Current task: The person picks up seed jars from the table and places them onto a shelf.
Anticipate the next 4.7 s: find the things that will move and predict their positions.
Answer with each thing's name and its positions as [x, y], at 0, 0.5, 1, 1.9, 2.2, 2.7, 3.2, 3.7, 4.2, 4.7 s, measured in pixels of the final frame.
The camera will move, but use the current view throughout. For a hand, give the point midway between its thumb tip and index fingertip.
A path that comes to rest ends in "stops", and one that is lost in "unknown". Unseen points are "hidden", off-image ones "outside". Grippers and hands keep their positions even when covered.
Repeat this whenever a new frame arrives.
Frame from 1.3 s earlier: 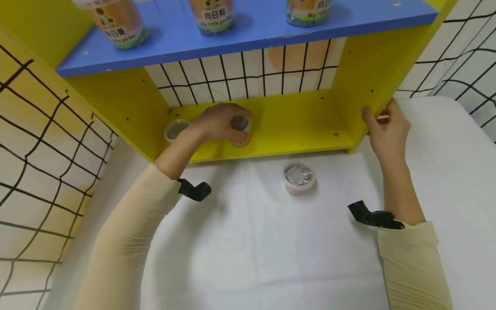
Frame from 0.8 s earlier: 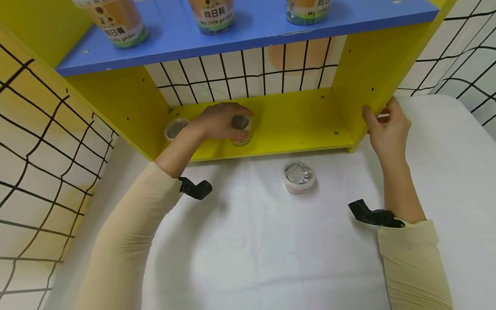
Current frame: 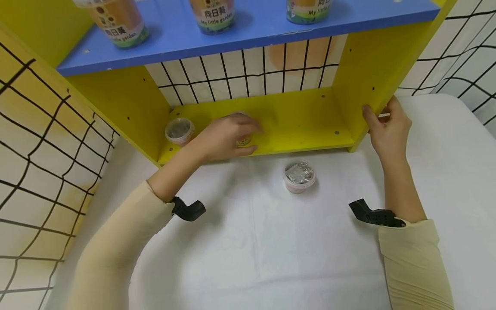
small orange seed jar with foil under its lid: [299, 177] [299, 177] [299, 177] [303, 176] [304, 175] [301, 161] [303, 135] [299, 122] stops
left hand: [262, 142] [281, 163] [314, 173] [317, 180] [317, 179] [316, 164] [318, 135] [315, 119] [319, 113] [301, 125]

